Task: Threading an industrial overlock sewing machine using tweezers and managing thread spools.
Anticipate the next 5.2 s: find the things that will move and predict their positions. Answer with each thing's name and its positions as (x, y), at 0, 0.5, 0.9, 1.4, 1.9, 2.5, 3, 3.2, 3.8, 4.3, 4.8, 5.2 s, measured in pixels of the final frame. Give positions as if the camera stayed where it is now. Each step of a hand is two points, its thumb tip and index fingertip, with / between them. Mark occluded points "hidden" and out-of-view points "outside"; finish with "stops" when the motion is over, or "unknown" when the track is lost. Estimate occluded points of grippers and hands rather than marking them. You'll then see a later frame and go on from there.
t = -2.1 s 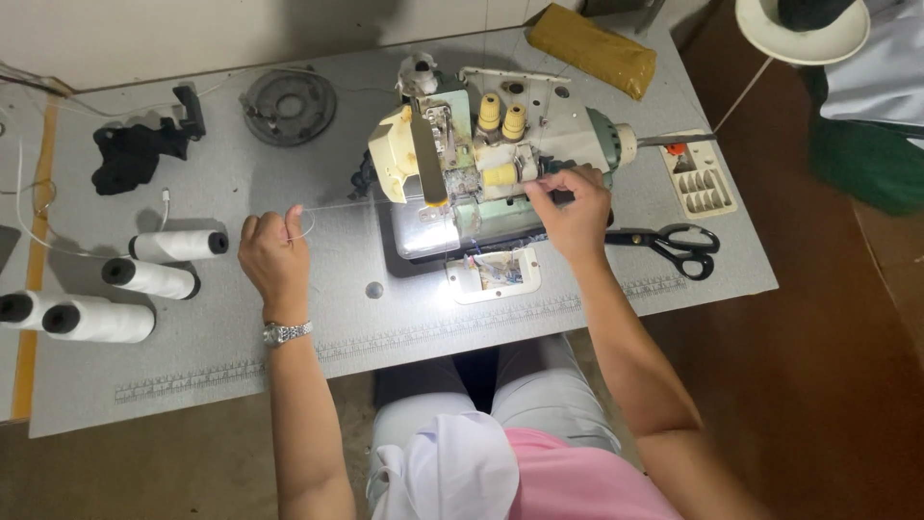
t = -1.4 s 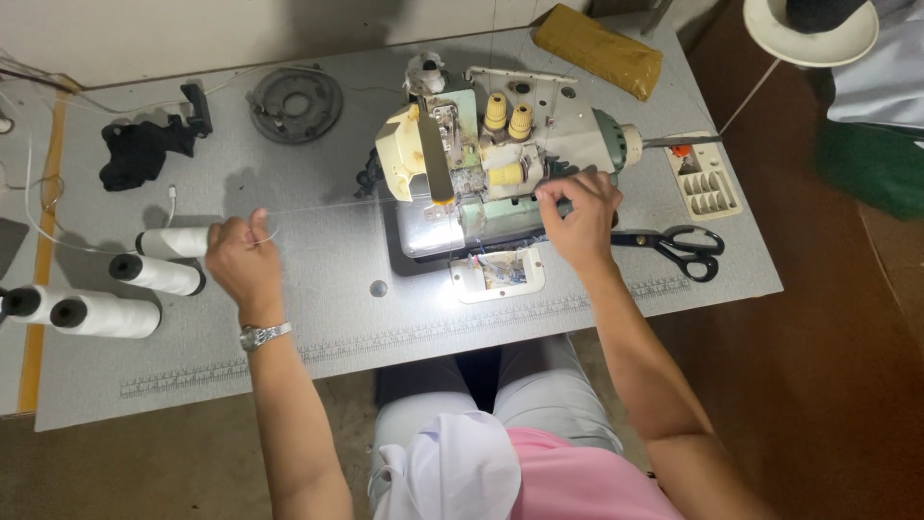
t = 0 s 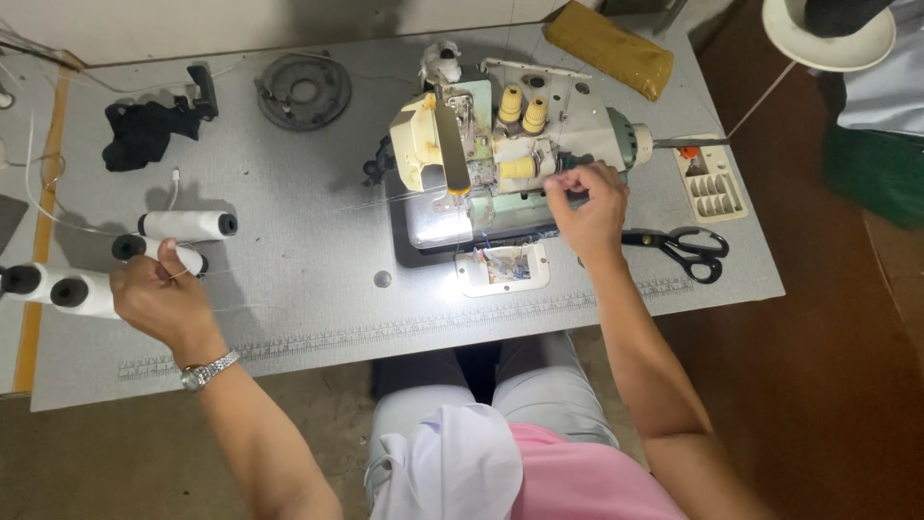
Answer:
black tailor scissors: (679, 247) (679, 247) (679, 247) (679, 247) (679, 247) (679, 247) (679, 247) (679, 247) (679, 247) (670, 250) (531, 272) (502, 258)
white thread strand: (224, 260) (268, 269) (422, 199) (369, 216) (416, 198) (391, 211) (384, 217) (386, 217) (262, 237) (324, 240) (386, 243) (370, 255)
left hand: (167, 243)/(170, 285) (259, 267)/(257, 275) (420, 206)/(405, 207) (316, 227)/(324, 250) (416, 212)/(403, 197) (338, 226)/(340, 240) (345, 234)/(347, 247) (333, 234)/(332, 248) (228, 245)/(233, 244) (367, 254)/(355, 231) (361, 264)/(358, 270) (349, 266)/(346, 267)
right hand: (550, 184)/(557, 192) (599, 219)/(602, 211) (627, 254)/(633, 234) (614, 257)/(615, 231) (616, 251)/(615, 231) (604, 238)/(606, 222) (545, 181)/(550, 184) (543, 186)/(548, 193) (616, 229)/(625, 217) (607, 256)/(607, 250) (438, 266)/(453, 260) (403, 246)/(415, 245)

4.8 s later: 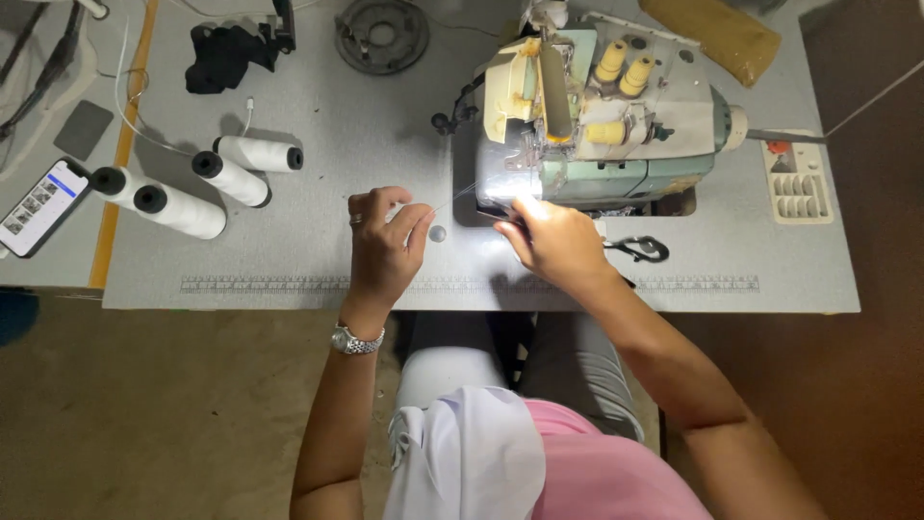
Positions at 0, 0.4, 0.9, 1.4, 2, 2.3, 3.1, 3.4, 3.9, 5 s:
black tailor scissors: (614, 243) (585, 224) (737, 252) (728, 247) stops
white thread strand: (450, 199) (432, 210) (293, 267) stops
left hand: (430, 214)/(427, 219) (418, 215)/(414, 216) (331, 256)/(311, 233) (507, 183)/(514, 150) (532, 173)/(533, 170) (535, 181)/(535, 183) (549, 189)/(545, 188) (556, 150)/(543, 143) (558, 113)/(548, 101) (541, 149)/(546, 146)
right hand: (505, 228)/(521, 224) (475, 202)/(487, 203) (664, 243)/(645, 222) (754, 131)/(764, 102) (740, 97)/(724, 103) (735, 109)/(724, 100) (748, 109)/(727, 108) (740, 120)/(730, 98) (741, 123)/(732, 100) (786, 150)/(786, 133)

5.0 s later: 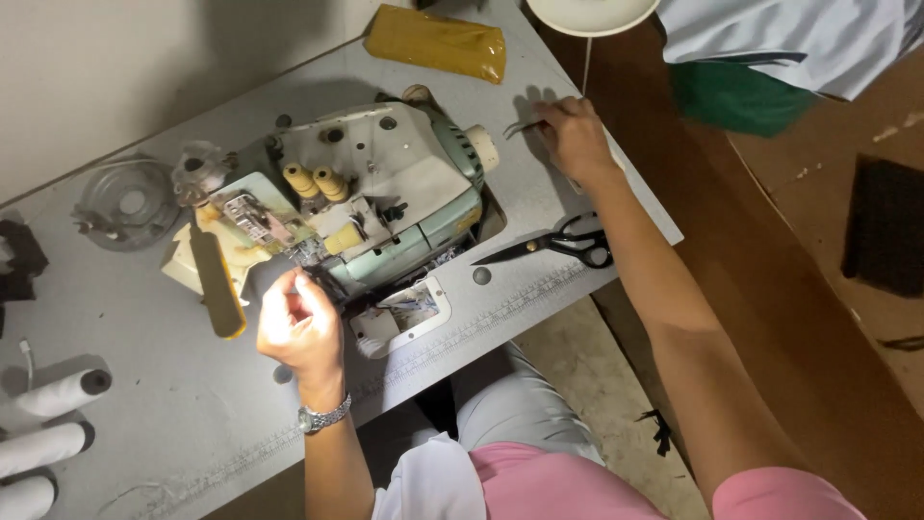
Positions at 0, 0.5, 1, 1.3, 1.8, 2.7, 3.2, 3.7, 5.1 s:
metal tweezers: (540, 126) (679, 151) (462, 300) (332, 280) (319, 272) (331, 263) (328, 262) (329, 267) (369, 281)
left hand: (297, 275)/(299, 270) (294, 281)/(304, 278) (288, 281)/(275, 276) (282, 274)/(278, 279) (284, 278)/(282, 288) (296, 302)/(291, 305) (277, 287)/(260, 284) (269, 267)/(267, 271) (286, 284)/(281, 281)
right hand: (550, 132)/(542, 117) (678, 173)/(691, 159) (428, 322)/(418, 292) (301, 287)/(301, 279) (278, 275)/(274, 268) (297, 270)/(293, 260) (293, 267)/(285, 259) (292, 270)/(284, 265) (323, 270)/(307, 272)

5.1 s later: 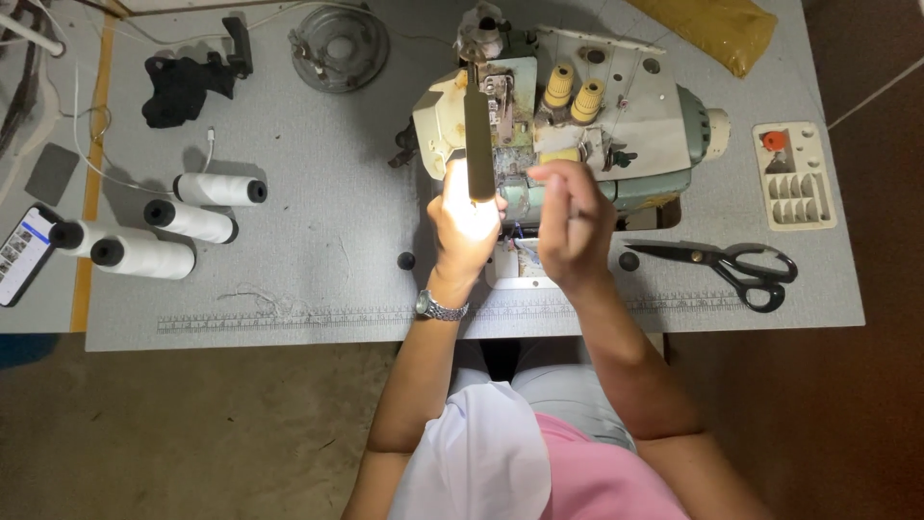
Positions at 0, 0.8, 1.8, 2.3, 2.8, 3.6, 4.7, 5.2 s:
metal tweezers: (575, 217) (521, 178) (524, 212) (518, 233) (536, 201) (516, 213) (544, 191) (524, 213)
left hand: (486, 184)/(489, 179) (478, 185)/(485, 179) (491, 196)/(487, 183) (485, 200)/(483, 204) (476, 205)/(478, 211) (474, 206)/(478, 197) (493, 196)/(500, 201) (482, 211)/(489, 213)
right hand: (554, 186)/(531, 181) (509, 162)/(497, 165) (506, 210)/(503, 211) (500, 231)/(503, 233) (513, 192)/(510, 193) (496, 204)/(494, 202) (501, 187)/(496, 191) (499, 200)/(498, 205)

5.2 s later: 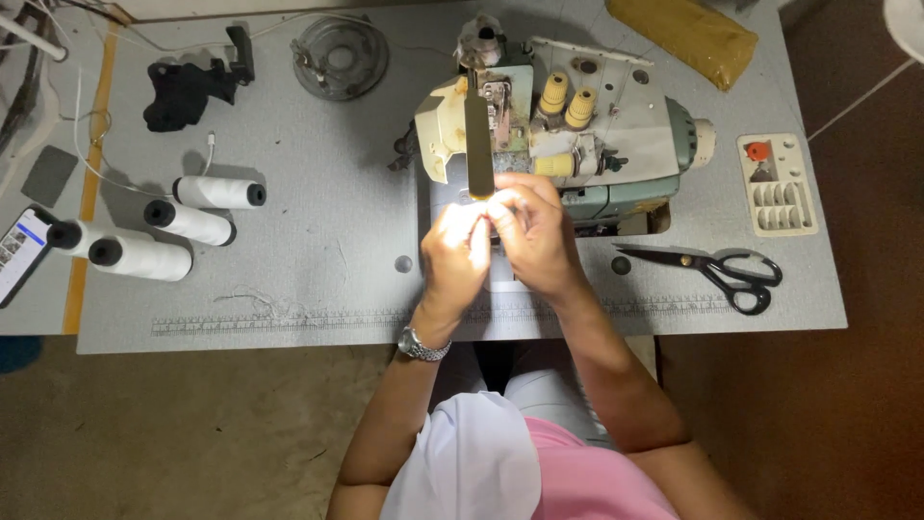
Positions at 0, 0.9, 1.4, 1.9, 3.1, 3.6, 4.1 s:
metal tweezers: (520, 217) (552, 221) (525, 268) (522, 270) (531, 215) (534, 212) (535, 220)
white thread strand: (485, 207) (474, 206) (480, 236) (492, 244) hidden hidden hidden
left hand: (480, 214)/(486, 216) (419, 197)/(421, 204) (470, 226)/(471, 223) (519, 256)/(511, 228) (493, 196)/(488, 190) (500, 187)/(497, 137) (491, 213)/(488, 213)
right hand: (496, 204)/(494, 209) (527, 212)/(524, 216) (495, 247)/(483, 246) (498, 258)/(487, 268) (514, 192)/(516, 158) (517, 195)/(517, 167) (526, 199)/(516, 185)

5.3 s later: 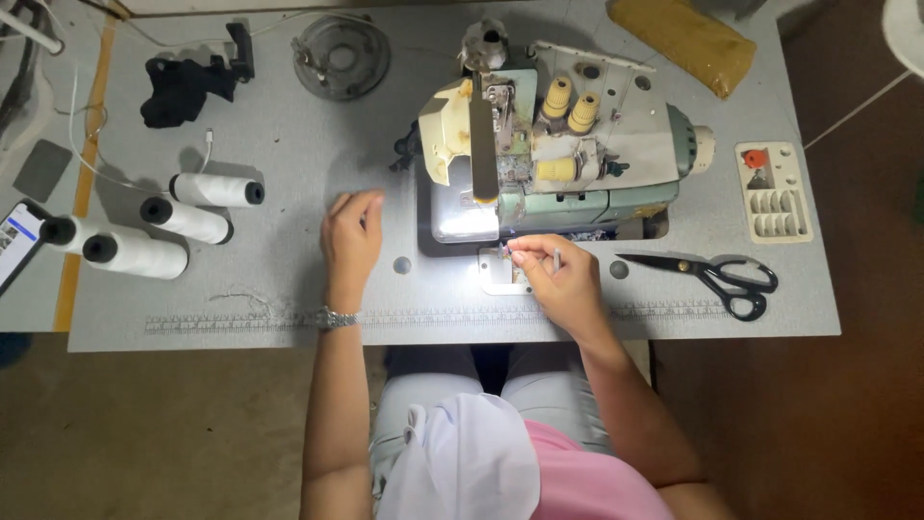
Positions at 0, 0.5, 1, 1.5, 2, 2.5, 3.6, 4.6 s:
black tailor scissors: (703, 273) (703, 273) (703, 273) (703, 273) (670, 265) (653, 290) (717, 271) (616, 253)
metal tweezers: (556, 260) (551, 301) (643, 332) (559, 330) hidden hidden hidden (712, 219)
white thread strand: (502, 231) (505, 269) (483, 258) (486, 266) (483, 251) (503, 255) (501, 249) (475, 248)
left hand: (375, 200)/(375, 199) (501, 271)/(511, 264) (470, 271)/(475, 274) (464, 265)/(467, 268) (479, 269)/(478, 275) (502, 259)/(504, 262) (502, 271)/(503, 270) (456, 257)/(459, 260)
right hand: (515, 254)/(508, 245) (515, 287)/(509, 287) (675, 314)/(609, 322) (523, 317)/(536, 315) (662, 282)/(647, 236) (601, 279)/(602, 278) (640, 273)/(638, 262) (718, 122)/(721, 152)

